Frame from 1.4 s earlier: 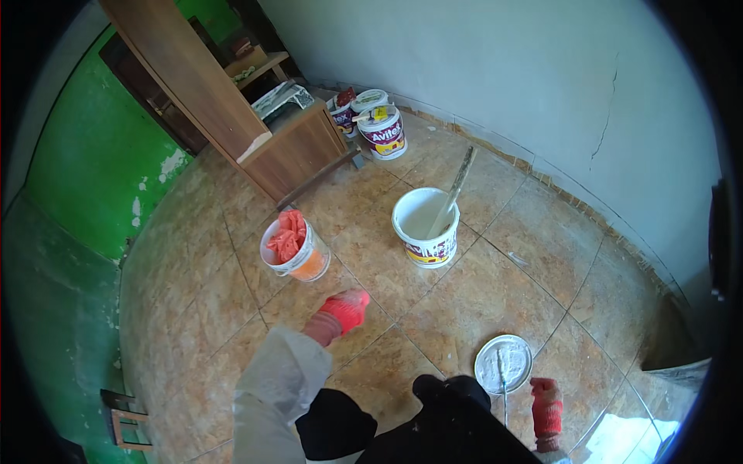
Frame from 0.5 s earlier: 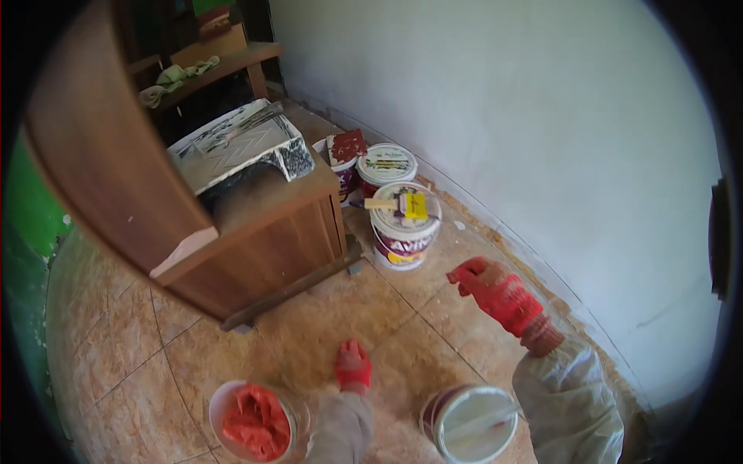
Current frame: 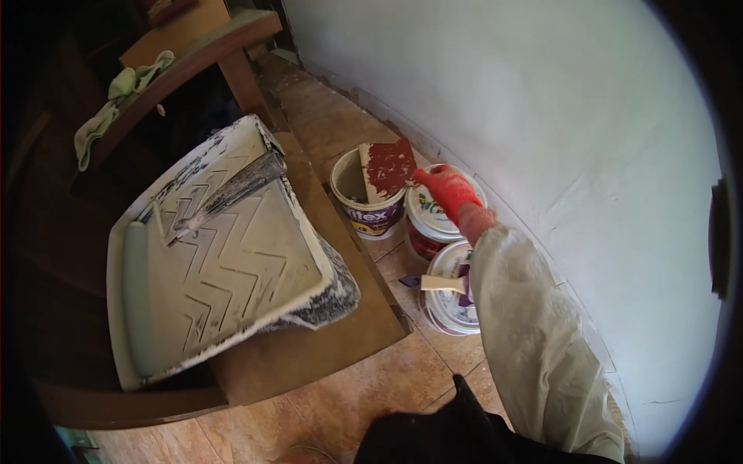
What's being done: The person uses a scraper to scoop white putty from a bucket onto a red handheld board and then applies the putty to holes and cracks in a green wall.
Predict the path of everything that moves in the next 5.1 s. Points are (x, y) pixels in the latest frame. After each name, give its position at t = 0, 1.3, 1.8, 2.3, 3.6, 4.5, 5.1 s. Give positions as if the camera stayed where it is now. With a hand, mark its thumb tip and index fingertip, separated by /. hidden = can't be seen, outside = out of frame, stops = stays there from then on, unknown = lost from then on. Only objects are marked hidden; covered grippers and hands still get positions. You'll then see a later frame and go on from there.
red plastic scraper board: (388, 168) (404, 160) (579, 460) outside outside outside outside
left hand: (394, 422)/(393, 417) (367, 422)/(362, 415) (392, 413)/(385, 406) outside outside outside outside
right hand: (420, 175)/(432, 178) (419, 168)/(429, 174) (581, 462)/(572, 458) outside outside outside outside

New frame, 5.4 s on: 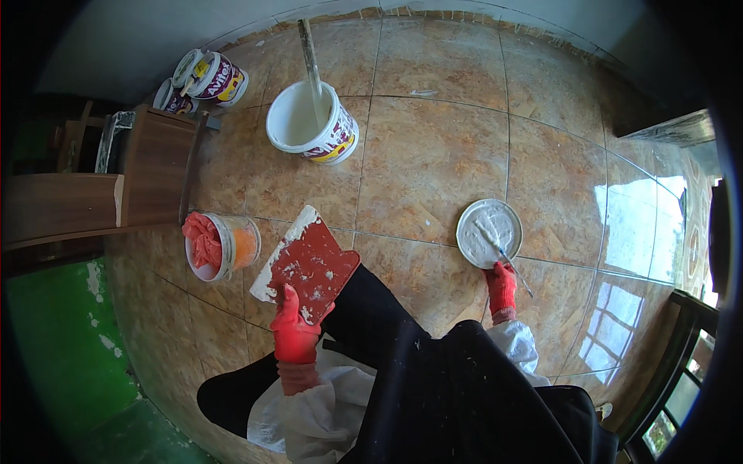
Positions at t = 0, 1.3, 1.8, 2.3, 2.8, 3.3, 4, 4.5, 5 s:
red plastic scraper board: (306, 266) (272, 402) outside outside outside outside hidden outside outside
round white lid with putty: (489, 233) (515, 233) (305, 289) outside outside outside outside outside outside
thin putty spatula with blue band: (504, 256) (528, 246) (315, 293) outside outside outside outside outside outside
left hand: (285, 288)/(294, 272) (307, 425)/(275, 417) outside outside outside outside unknown
right hand: (497, 264)/(500, 265) (523, 228)/(523, 220) (353, 255)/(354, 246) (300, 449)/(302, 451) outside outside outside outside outside

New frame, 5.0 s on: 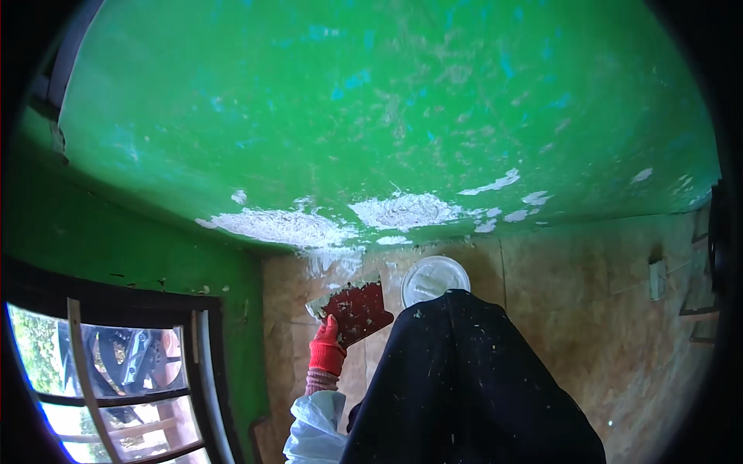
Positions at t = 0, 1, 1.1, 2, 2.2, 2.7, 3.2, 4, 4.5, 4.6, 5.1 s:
red plastic scraper board: (352, 310) (395, 335) (406, 340) (384, 344) (391, 341) (394, 339) (391, 332) (391, 325) (331, 333) (335, 333) (376, 340)
thin putty spatula with blue band: (428, 289) (440, 306) (449, 301) (435, 307) (434, 308) (386, 333) (386, 333) (386, 333) (419, 316) (428, 307) (435, 304)
left hand: (331, 315)/(342, 311) (373, 336)/(377, 330) (384, 337)/(389, 333) (362, 337)/(368, 335) (370, 336)/(370, 333) (373, 347)/(360, 332) (349, 346)/(341, 334) (384, 360)/(390, 359) (322, 358)/(324, 353) (323, 355)/(324, 350) (353, 348)/(353, 341)
right hand: (455, 304)/(453, 300) (482, 312)/(482, 309) (489, 310)/(487, 304) (477, 318)/(473, 308) (474, 315)/(474, 307) (427, 363)/(426, 342) (430, 346)/(428, 337) (410, 363)/(401, 358) (431, 352)/(436, 334) (443, 346)/(450, 327) (425, 355)/(426, 350)

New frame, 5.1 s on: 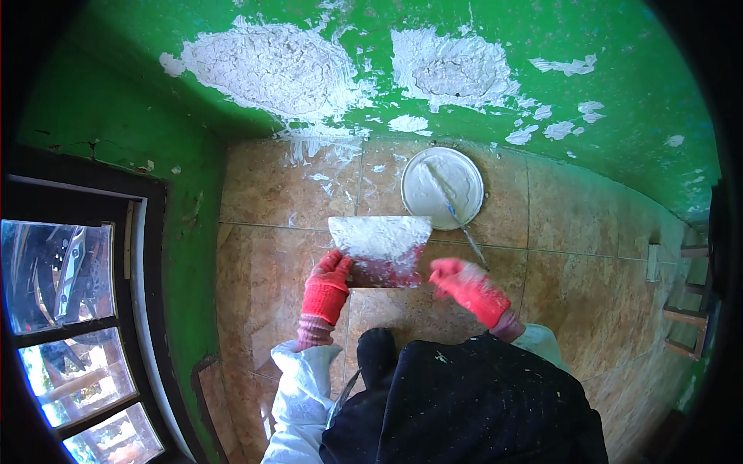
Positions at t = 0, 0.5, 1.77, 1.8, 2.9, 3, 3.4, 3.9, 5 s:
red plastic scraper board: (380, 249) (390, 241) (370, 229) (369, 230) (385, 220) (383, 224) (387, 242) stops
round white lid with putty: (442, 188) (442, 188) (443, 189) (442, 189) (440, 188) (433, 191) (424, 193) stops
left hand: (349, 257)/(347, 249) (369, 265)/(374, 259) (344, 239)/(344, 232) (343, 238)/(343, 231) (363, 224)/(340, 197) (366, 223)/(343, 197) (367, 229)/(343, 206) (370, 234)/(346, 218) (389, 170)/(391, 167)
right hand: (443, 272)/(440, 268) (422, 282)/(416, 279) (479, 206)/(482, 207) (479, 206)/(481, 207) (478, 205)/(474, 201) (473, 205)/(468, 200) (465, 201)/(466, 203) (468, 243)/(469, 238) (486, 230)/(482, 222)

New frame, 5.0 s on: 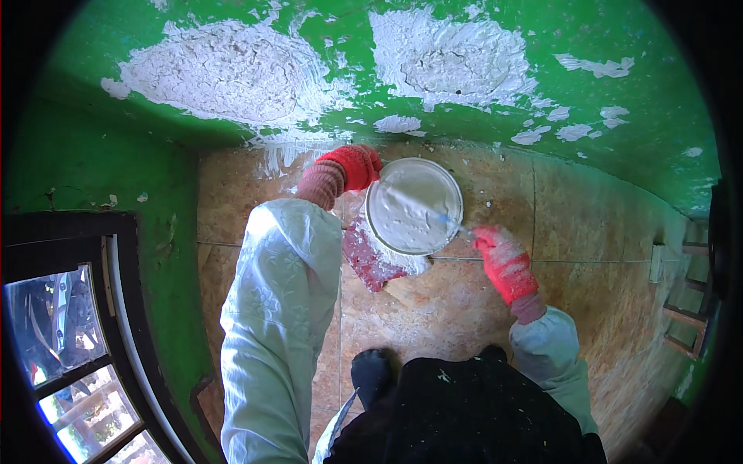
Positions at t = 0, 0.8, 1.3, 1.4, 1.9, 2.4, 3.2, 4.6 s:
round white lid with putty: (413, 206) (400, 205) (382, 208) (378, 209) (374, 210) (382, 208) (376, 208) (303, 218)
thin putty spatula with blue band: (440, 216) (441, 209) (433, 214) (428, 221) (431, 220) (423, 227) (434, 214) (374, 218)
left hand: (374, 179)/(376, 175) (360, 186)/(374, 177) (336, 195)/(350, 181) (333, 195)/(347, 182) (330, 193)/(344, 180) (333, 197)/(345, 181) (324, 213)/(332, 197) (274, 246)/(277, 232)
right hand: (482, 242)/(478, 234) (482, 241)/(477, 232) (477, 243)/(472, 234) (475, 248)/(469, 239) (479, 246)/(473, 238) (473, 249)/(465, 240) (482, 251)/(472, 254) (422, 241)/(417, 241)

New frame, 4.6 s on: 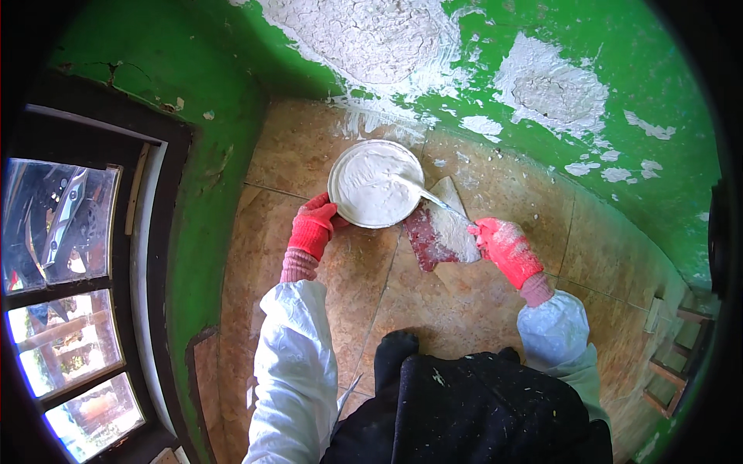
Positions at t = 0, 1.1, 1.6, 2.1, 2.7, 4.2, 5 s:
round white lid with putty: (375, 183) (392, 183) (396, 185) (392, 184) (389, 186) (381, 183) (387, 186)
thin putty spatula with blue band: (439, 202) (451, 185) (438, 207) (453, 189) (431, 186) (464, 186) (434, 153)
left hand: (334, 204)/(338, 191) (355, 209)/(358, 195) (362, 214)/(364, 200) (363, 216)/(364, 204) (364, 219)/(362, 205) (351, 212)/(352, 197) (360, 219)/(360, 204)
right hand: (480, 231)/(474, 231) (486, 220)/(484, 211) (479, 234)/(478, 224) (484, 229)/(483, 219) (467, 217)/(463, 209) (518, 203)/(511, 201) (487, 166)/(484, 162)

